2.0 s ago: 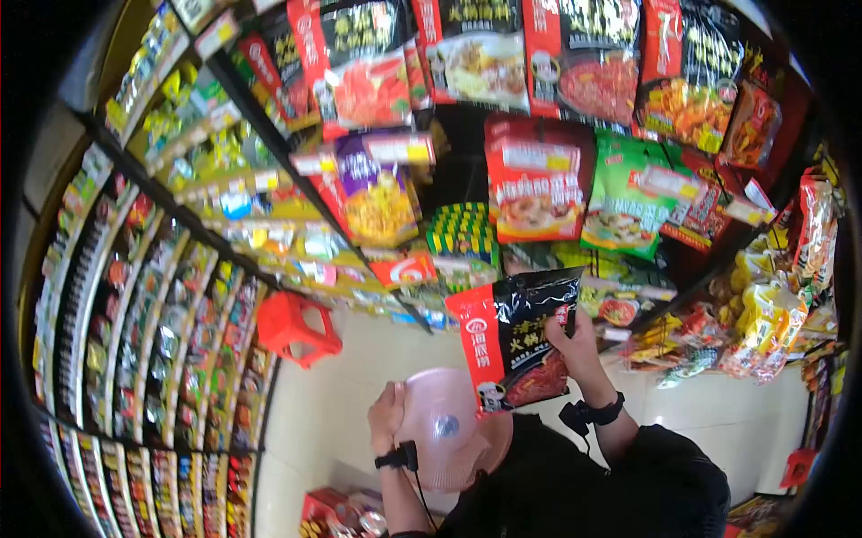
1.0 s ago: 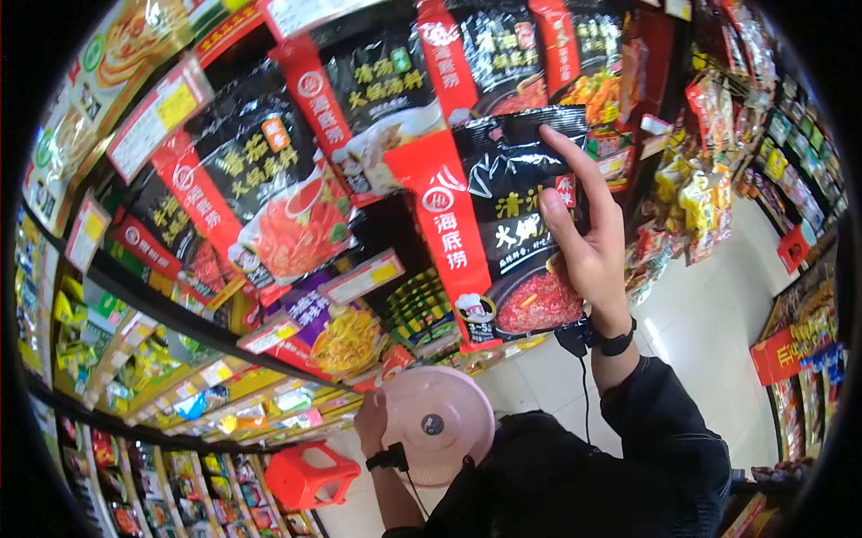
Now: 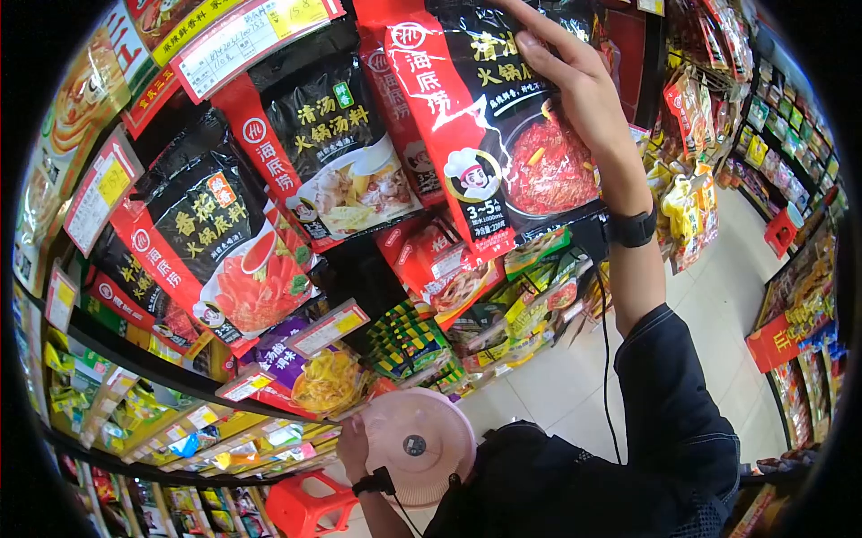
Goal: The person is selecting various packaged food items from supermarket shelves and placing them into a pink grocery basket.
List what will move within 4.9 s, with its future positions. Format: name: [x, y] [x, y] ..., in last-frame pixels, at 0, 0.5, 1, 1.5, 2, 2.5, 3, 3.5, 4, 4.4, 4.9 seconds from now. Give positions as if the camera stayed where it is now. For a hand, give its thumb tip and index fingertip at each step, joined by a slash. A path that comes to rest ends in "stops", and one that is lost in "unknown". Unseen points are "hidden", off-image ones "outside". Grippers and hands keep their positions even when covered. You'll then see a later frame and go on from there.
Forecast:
pink plastic basket: [415, 445] [417, 445] [416, 451] [404, 482] [410, 521] [400, 537] outside [305, 506] [289, 496] [288, 503] [280, 508]
black and red hot pot base packet: [496, 114] [492, 123] [452, 123] hidden hidden hidden hidden hidden hidden hidden hidden
blue and white pouch with striped top: hidden hidden hidden [183, 437] [183, 437] [183, 437] [183, 437] [183, 437] [189, 440] [179, 443] [266, 512]
left hand: [358, 413]/[353, 416] [360, 413]/[355, 414] [365, 423]/[354, 425] [358, 450]/[350, 449] [357, 502]/[352, 502] [348, 517]/[344, 518] [285, 524]/[279, 523] [181, 466]/[176, 465] [177, 438]/[176, 442] [158, 444]/[159, 437] [247, 511]/[243, 494]
right hand: [518, 45]/[493, 4] [504, 49]/[475, 15] [531, 147]/[520, 89] [411, 439]/[399, 421] [401, 475]/[392, 462] [390, 495]/[384, 485] [328, 502]/[328, 500] [316, 476]/[313, 473] [310, 488]/[311, 478] [310, 501]/[312, 487] [294, 498]/[297, 485]

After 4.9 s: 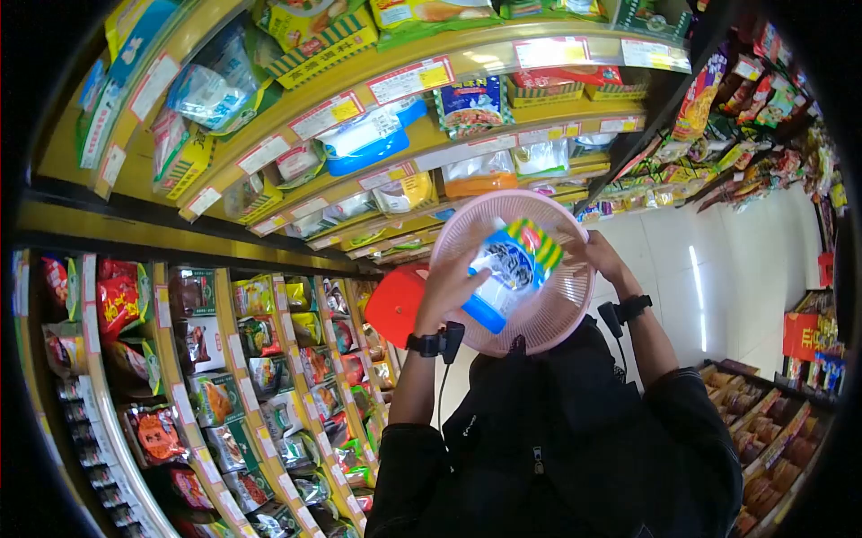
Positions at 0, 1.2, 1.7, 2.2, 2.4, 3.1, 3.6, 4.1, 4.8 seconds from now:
pink plastic basket: [513, 272] [553, 262] [542, 271] [522, 282] [518, 280] [531, 297] [601, 318] [683, 312] [738, 302]
blue and white pouch with striped top: [509, 273] [554, 270] [530, 263] [514, 272] [508, 270] [514, 302] [580, 313] [661, 302] [725, 294]
small dark blue seasoning packet: [471, 106] [533, 235] [539, 298] [534, 305] [527, 302] [536, 324] [590, 343] [671, 337] [729, 322]
small red seasoning packet: [550, 78] [550, 78] [550, 78] [550, 78] [564, 81] [506, 276] [585, 289] [677, 290] [742, 290]
left hand: [484, 271]/[475, 241] [506, 224]/[497, 209] [539, 208]/[537, 185] [491, 218]/[490, 199] [481, 219]/[477, 201] [518, 220]/[504, 214] [626, 257]/[620, 241] [733, 228]/[731, 216] [697, 132]/[666, 109]
right hand: [569, 245]/[560, 231] [618, 256]/[610, 245] [599, 249]/[591, 239] [598, 66]/[597, 78] [608, 72]/[597, 74] [572, 271]/[572, 265] [645, 292]/[644, 271] [719, 318]/[719, 308] [765, 315]/[766, 304]

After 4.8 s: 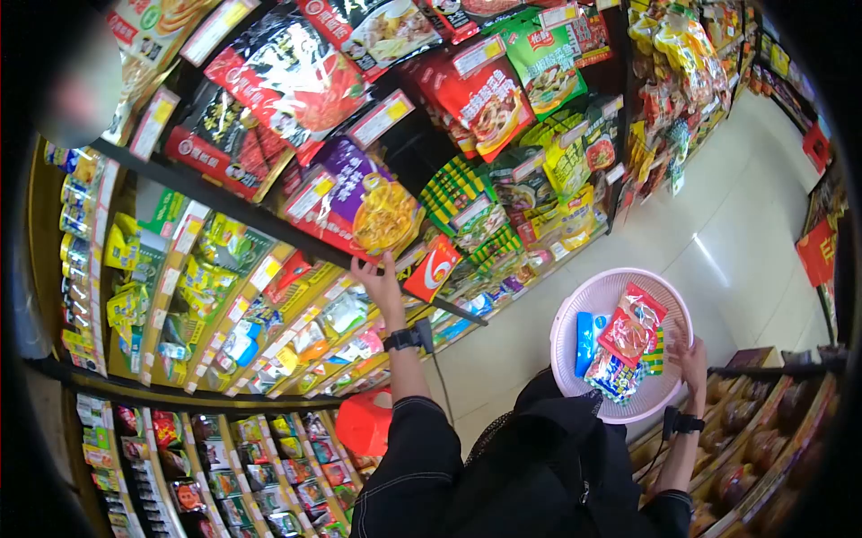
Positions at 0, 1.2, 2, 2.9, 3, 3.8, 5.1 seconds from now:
pink plastic basket: [621, 346] [699, 244] [693, 229] [688, 220] [691, 219] [740, 241] [743, 148]
blue and white pouch with striped top: [599, 344] [682, 249] [677, 240] [669, 235] [673, 234] [726, 260] [742, 163]
small dark blue seasoning packet: [614, 375] [707, 272] [705, 252] [703, 239] [710, 242] hidden hidden
small red seasoning packet: [633, 323] [695, 232] [675, 221] [664, 213] [664, 198] [736, 223] [734, 140]
yellow soup mix pouch: hidden [686, 60] [686, 60] [718, 184] [716, 199] [742, 245] [749, 151]
left hand: [388, 249]/[357, 251] [648, 175]/[642, 171] [670, 174]/[664, 169] [668, 145]/[654, 160] [672, 141]/[656, 157] [748, 191]/[737, 185] [730, 113]/[724, 115]
right hand: [677, 340]/[679, 320] [737, 227]/[733, 223] [729, 107]/[718, 110] [740, 174]/[736, 183] [734, 187]/[730, 196] [763, 233]/[759, 233] [759, 129]/[754, 129]

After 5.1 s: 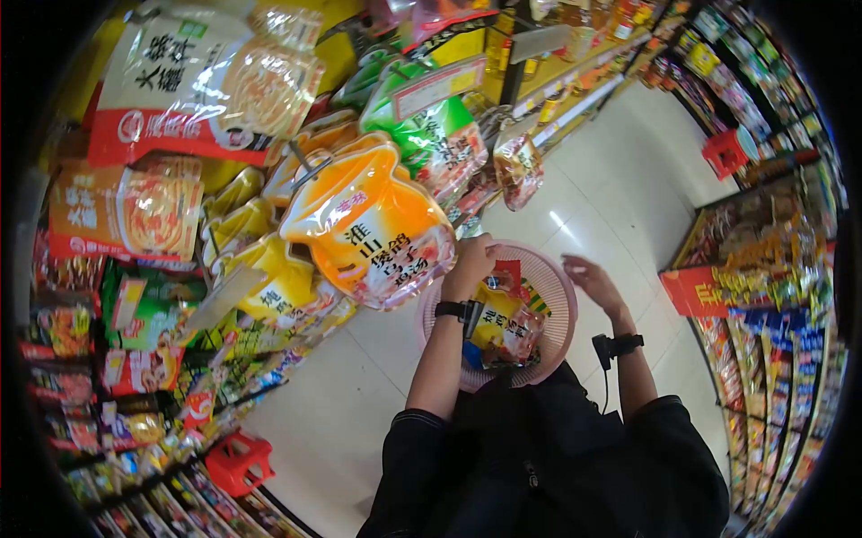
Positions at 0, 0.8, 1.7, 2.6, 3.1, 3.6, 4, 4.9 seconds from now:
pink plastic basket: [498, 317] [505, 379] [490, 377] [500, 369] [490, 373] [482, 373] [478, 379] [467, 381]
small red seasoning packet: [505, 276] [469, 353] hidden [454, 340] [444, 347] [433, 355] [429, 361] hidden
yellow soup mix pouch: [506, 325] [515, 372] hidden [503, 397] [496, 398] [491, 393] hidden hidden
orange soup mix pouch: [373, 229] [383, 250] [482, 367] [497, 358] [480, 356] [468, 359] [462, 377] [451, 370]
beige hot pot base packet: hidden hidden outside outside outside [552, 199] [531, 348] [490, 397]
left hand: [502, 244]/[490, 244] [443, 352]/[430, 360] [445, 356]/[404, 345] [467, 349]/[420, 339] [450, 352]/[408, 353] [419, 355]/[390, 347] [410, 354]/[400, 345] [413, 364]/[392, 360]
right hand: [566, 265]/[563, 255] [451, 254]/[428, 248] [495, 313]/[492, 305] [538, 280]/[528, 274] outside outside [555, 296]/[536, 295] [576, 183]/[559, 170]

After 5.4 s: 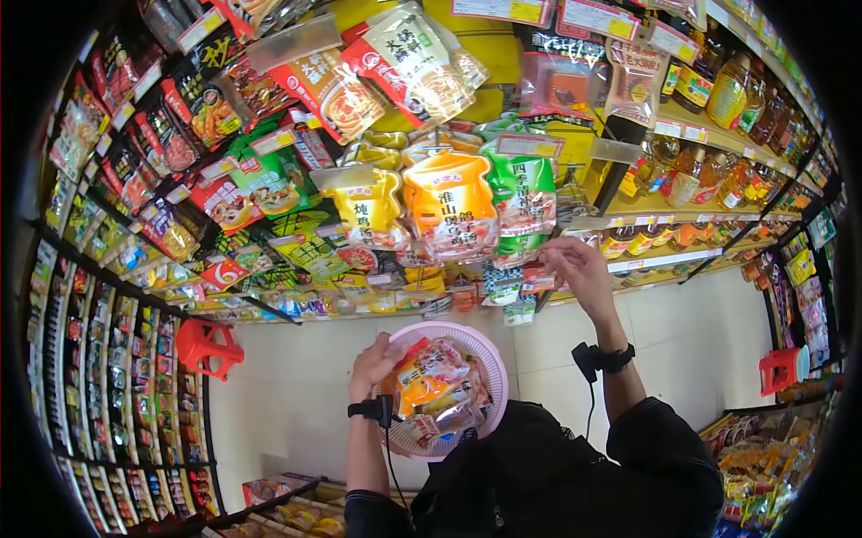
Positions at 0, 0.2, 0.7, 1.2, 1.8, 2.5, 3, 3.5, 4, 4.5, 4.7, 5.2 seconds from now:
pink plastic basket: [439, 390] [436, 392] [423, 394] [408, 396] [410, 397] [398, 410] [366, 421] [325, 439] [287, 413] [255, 386] [238, 385] [207, 376]
orange soup mix pouch: [431, 374] [427, 377] [415, 379] [402, 379] [414, 403] [392, 416] [365, 422] [304, 446] hidden hidden hidden hidden
beige hot pot base packet: [446, 414] [444, 416] [431, 420] [421, 420] [426, 425] [410, 438] [381, 447] [343, 459] [302, 420] [262, 403] [247, 388] [215, 386]
white and red dipping sauce packet: [411, 67] [411, 67] [414, 63] [512, 71] [401, 370] [382, 384] [352, 395] [304, 413] [276, 389] [245, 363] [225, 367] [198, 359]
orange and red dipping sauce packet: [333, 91] [333, 91] [333, 91] hidden hidden [323, 92] [407, 71] [331, 421] [273, 421] [241, 396] [224, 390] [199, 378]
left hand: [403, 347]/[389, 342] [399, 350]/[385, 344] [387, 352]/[373, 343] [367, 341]/[366, 340] [373, 341]/[382, 332] [350, 360]/[356, 354] [313, 368]/[334, 365] [269, 385]/[304, 386] [254, 371]/[269, 372] [219, 364]/[214, 357] [214, 380]/[204, 364] [208, 391]/[195, 372]
right hand: [550, 251]/[544, 244] [522, 264]/[517, 257] [440, 97]/[461, 82] [513, 74]/[502, 58] [418, 336]/[420, 327] [349, 111]/[358, 103] [426, 55]/[421, 49] [331, 389]/[331, 385] [284, 374]/[279, 357] [259, 349]/[254, 341] [246, 345]/[236, 338] [211, 342]/[205, 337]

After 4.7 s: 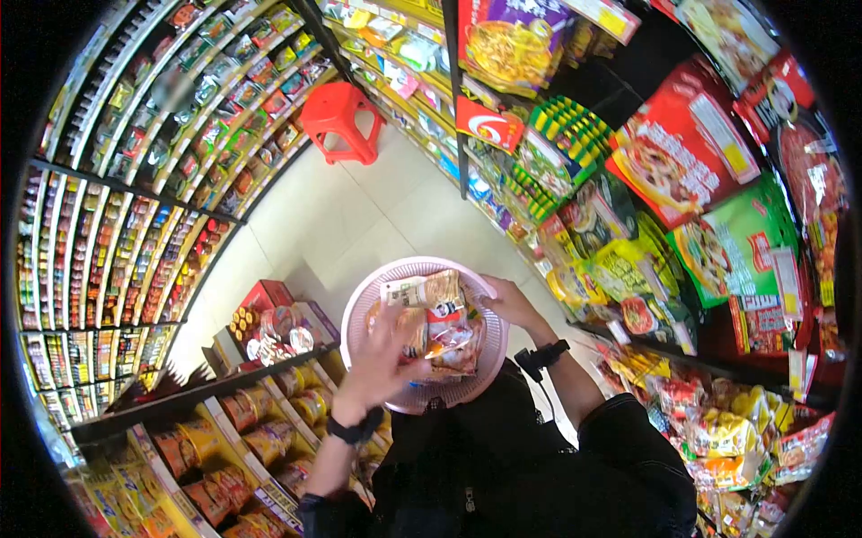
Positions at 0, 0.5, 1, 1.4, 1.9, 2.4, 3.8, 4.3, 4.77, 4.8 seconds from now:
pink plastic basket: [424, 335] [364, 245] [313, 180] [294, 127] [323, 101] [321, 105] [321, 102] [328, 110] stops
beige hot pot base packet: [444, 363] [373, 279] [316, 196] [285, 147] [300, 117] [301, 106] hidden [316, 98] stops
white and red dipping sauce packet: [424, 296] [369, 210] [325, 149] [306, 103] [353, 86] [344, 104] [348, 99] [349, 109] stops
orange and red dipping sauce packet: [401, 330] [347, 236] [295, 168] [279, 117] [328, 82] [328, 83] [329, 79] [335, 88] stops
small dark blue seasoning packet: hidden outside outside outside outside outside [278, 96] [299, 113] stops
left hand: [425, 356]/[419, 309] [352, 273]/[346, 219] [292, 182]/[300, 146] [280, 146]/[296, 121] [301, 83]/[325, 58] outside [283, 105]/[289, 106] [300, 49]/[304, 46] outside outside
right hand: [481, 298]/[471, 270] [416, 218]/[407, 194] [357, 163]/[357, 146] [334, 112]/[339, 101] [352, 108]/[365, 93] [324, 124]/[343, 120] [320, 129]/[339, 127] [328, 128]/[348, 128] [328, 130]/[350, 122] [327, 128]/[350, 120]

